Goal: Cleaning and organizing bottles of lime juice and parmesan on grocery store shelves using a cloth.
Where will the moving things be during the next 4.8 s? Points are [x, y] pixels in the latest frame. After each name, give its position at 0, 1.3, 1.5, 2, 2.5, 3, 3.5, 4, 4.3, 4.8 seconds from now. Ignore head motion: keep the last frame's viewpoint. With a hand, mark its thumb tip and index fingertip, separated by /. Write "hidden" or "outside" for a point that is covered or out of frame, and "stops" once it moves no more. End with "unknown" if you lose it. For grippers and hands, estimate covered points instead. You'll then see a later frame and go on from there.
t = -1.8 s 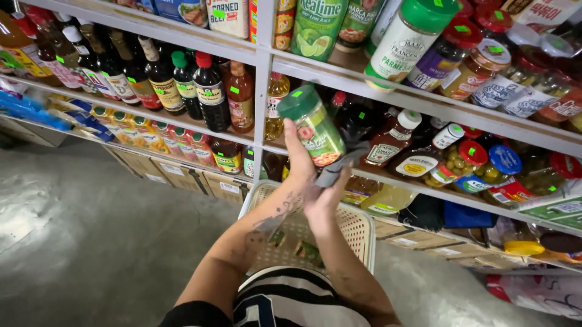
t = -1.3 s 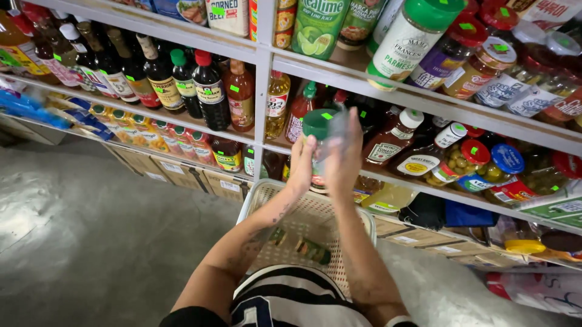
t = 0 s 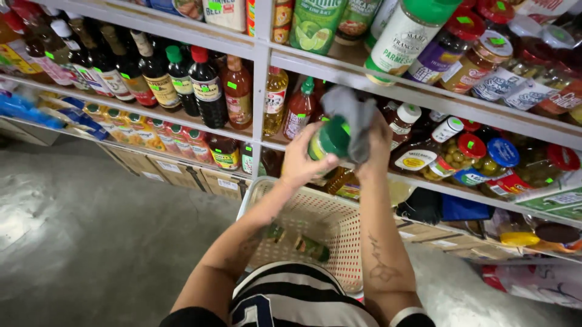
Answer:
green-lidded parmesan jar: [329, 140] [323, 146] [313, 129] [309, 130] [336, 124] [322, 137] [319, 118] [387, 14] outside [378, 0]
gray cloth: [353, 118] [342, 129] [323, 157] [319, 157] [345, 156] [344, 163] [351, 161] [365, 101] [376, 57] [363, 66]
left hand: [337, 159]/[322, 123] [310, 127]/[319, 118] [301, 119]/[311, 113] [294, 117]/[308, 113] [328, 116]/[310, 99] [299, 114]/[323, 112] [315, 123]/[314, 96] [372, 69]/[353, 9] [368, 42]/outside [358, 44]/[342, 31]
right hand: [355, 121]/[348, 114] [356, 115]/[342, 117] [329, 158]/[343, 143] [319, 157]/[337, 136] [358, 138]/[346, 124] [349, 141]/[332, 140] [367, 142]/[362, 135] [359, 76]/[408, 47] [369, 48]/[405, 31] [363, 59]/[381, 49]

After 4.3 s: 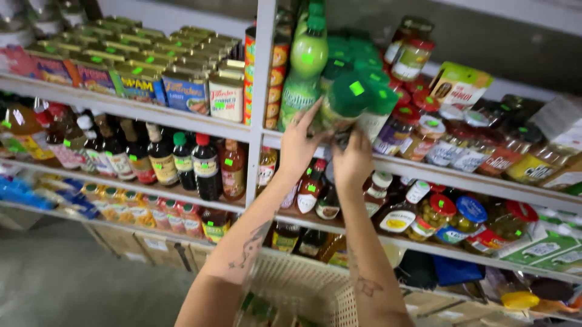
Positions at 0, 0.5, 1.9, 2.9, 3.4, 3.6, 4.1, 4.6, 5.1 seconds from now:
green-lidded parmesan jar: [344, 104] [335, 100] [333, 93] [332, 87] [329, 83] [330, 85] [328, 86] hidden hidden
gray cloth: [340, 143] [332, 150] [326, 158] [319, 176] [322, 174] [320, 173] [323, 173] [326, 212] outside
left hand: [331, 134]/[320, 98] [325, 134]/[312, 126] [330, 126]/[320, 116] [333, 118]/[316, 118] [331, 115]/[318, 118] [329, 113]/[318, 119] [336, 118]/[321, 122] [325, 232]/[317, 205] [261, 317]/[253, 310]
right hand: [335, 137]/[359, 125] [331, 144]/[343, 137] [328, 146]/[335, 130] [316, 145]/[325, 127] [320, 140]/[325, 126] [319, 139]/[324, 127] [321, 139]/[328, 132] [321, 213]/[327, 204] [276, 304]/[282, 305]

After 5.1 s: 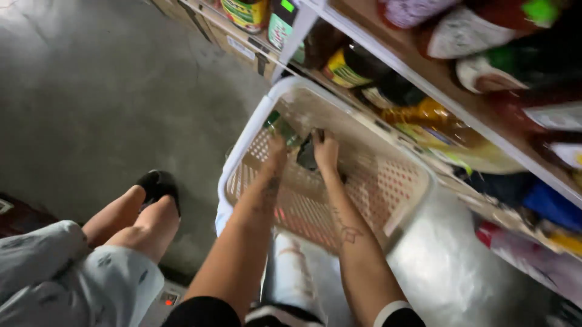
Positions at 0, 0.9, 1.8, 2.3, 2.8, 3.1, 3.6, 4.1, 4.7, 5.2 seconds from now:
green-lidded parmesan jar: [283, 130] [298, 158] [323, 133] [482, 212] hidden outside outside outside hidden outside
gray cloth: [307, 153] [309, 162] [348, 159] [501, 145] [532, 166] [496, 168] [539, 185] outside outside outside
left hand: [293, 131]/[286, 120] [283, 123]/[283, 112] [331, 146]/[317, 108] [416, 190]/[454, 106] [521, 21]/[565, 32] [537, 40]/[523, 9] [554, 16]/[558, 36] [535, 31]/[524, 7] outside outside
right hand: [314, 127]/[320, 128] [297, 120]/[315, 102] [353, 159]/[363, 137] [563, 100]/[563, 52] [458, 147]/outside [567, 151]/[579, 109] [568, 192]/outside [552, 174]/outside outside outside

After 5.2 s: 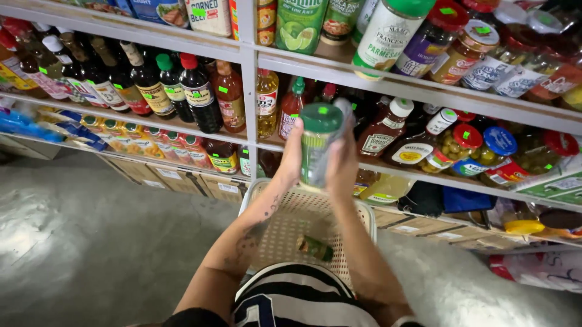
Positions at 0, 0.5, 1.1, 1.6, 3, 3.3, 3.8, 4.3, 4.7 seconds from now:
green-lidded parmesan jar: [318, 145] [322, 136] [313, 142] [316, 130] [326, 151] [306, 137] [296, 131] [310, 138] [318, 142]
gray cloth: [335, 138] [337, 148] [328, 135] [327, 152] [347, 137] [314, 155] [327, 144] [346, 139] [337, 157]
left hand: [297, 120]/[318, 118] [322, 126]/[313, 112] [301, 123]/[303, 118] [309, 122]/[309, 112] [333, 174]/[323, 137] [294, 122]/[307, 120] [271, 120]/[305, 118] [269, 125]/[304, 115] [299, 118]/[312, 119]
right hand: [347, 139]/[344, 124] [342, 145]/[345, 129] [314, 143]/[345, 114] [324, 151]/[341, 131] [345, 122]/[334, 120] [317, 152]/[335, 132] [313, 157]/[329, 136] [360, 146]/[340, 129] [339, 130]/[332, 127]

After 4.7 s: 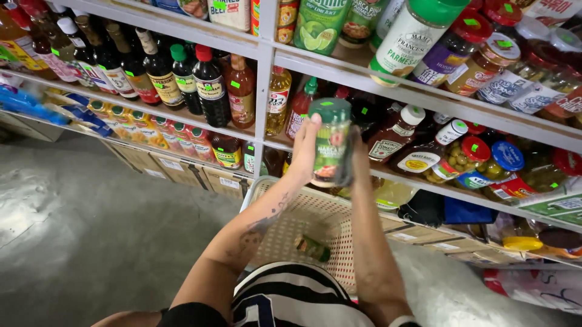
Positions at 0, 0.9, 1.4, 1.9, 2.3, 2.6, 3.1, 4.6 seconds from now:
green-lidded parmesan jar: [329, 143] [334, 144] [326, 137] [334, 150] [327, 151] [326, 147] [333, 155] [395, 12]
gray cloth: [346, 159] [352, 157] [356, 157] [350, 132] [359, 119] [342, 182] [349, 146] [383, 91]
left hand: [313, 117]/[325, 118] [323, 123]/[332, 115] [291, 115]/[328, 114] [323, 126]/[333, 120] [320, 126]/[331, 128] [310, 124]/[323, 119] [332, 137]/[331, 123] [373, 67]/outside
right hand: [350, 132]/[343, 128] [358, 124]/[347, 119] [366, 141]/[349, 126] [357, 122]/[358, 102] [335, 131]/[357, 106] [351, 148]/[333, 141] [361, 138]/[355, 126] [373, 68]/[420, 39]

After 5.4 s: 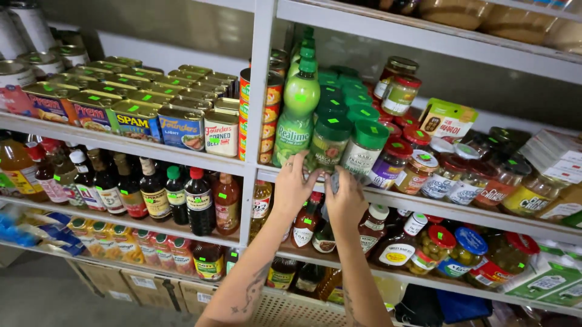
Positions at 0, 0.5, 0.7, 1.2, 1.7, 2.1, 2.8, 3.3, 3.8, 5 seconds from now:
green-lidded parmesan jar: [328, 144] [327, 140] [327, 139] [326, 140] [327, 135] [327, 135] [324, 127] [325, 127] [322, 127] [321, 125]
gray cloth: [333, 184] [328, 188] [327, 187] [324, 187] [322, 183] [323, 209] [323, 200] [327, 203] stops
left hand: [320, 170]/[307, 149] [319, 167]/[308, 155] [319, 167]/[307, 155] [317, 163]/[305, 157] [317, 162]/[312, 148] [318, 158]/[313, 153] [319, 139]/[313, 152] [310, 156]/[313, 154] [323, 149]/[316, 146] [325, 150]/[311, 162]
right hand: [328, 174]/[340, 167] [324, 177]/[333, 161] [322, 177]/[332, 161] [319, 177]/[330, 160] [322, 173]/[330, 154] [320, 171]/[329, 154] [319, 163]/[323, 155] [318, 171]/[322, 159] [314, 182]/[323, 149] [314, 179]/[320, 162]

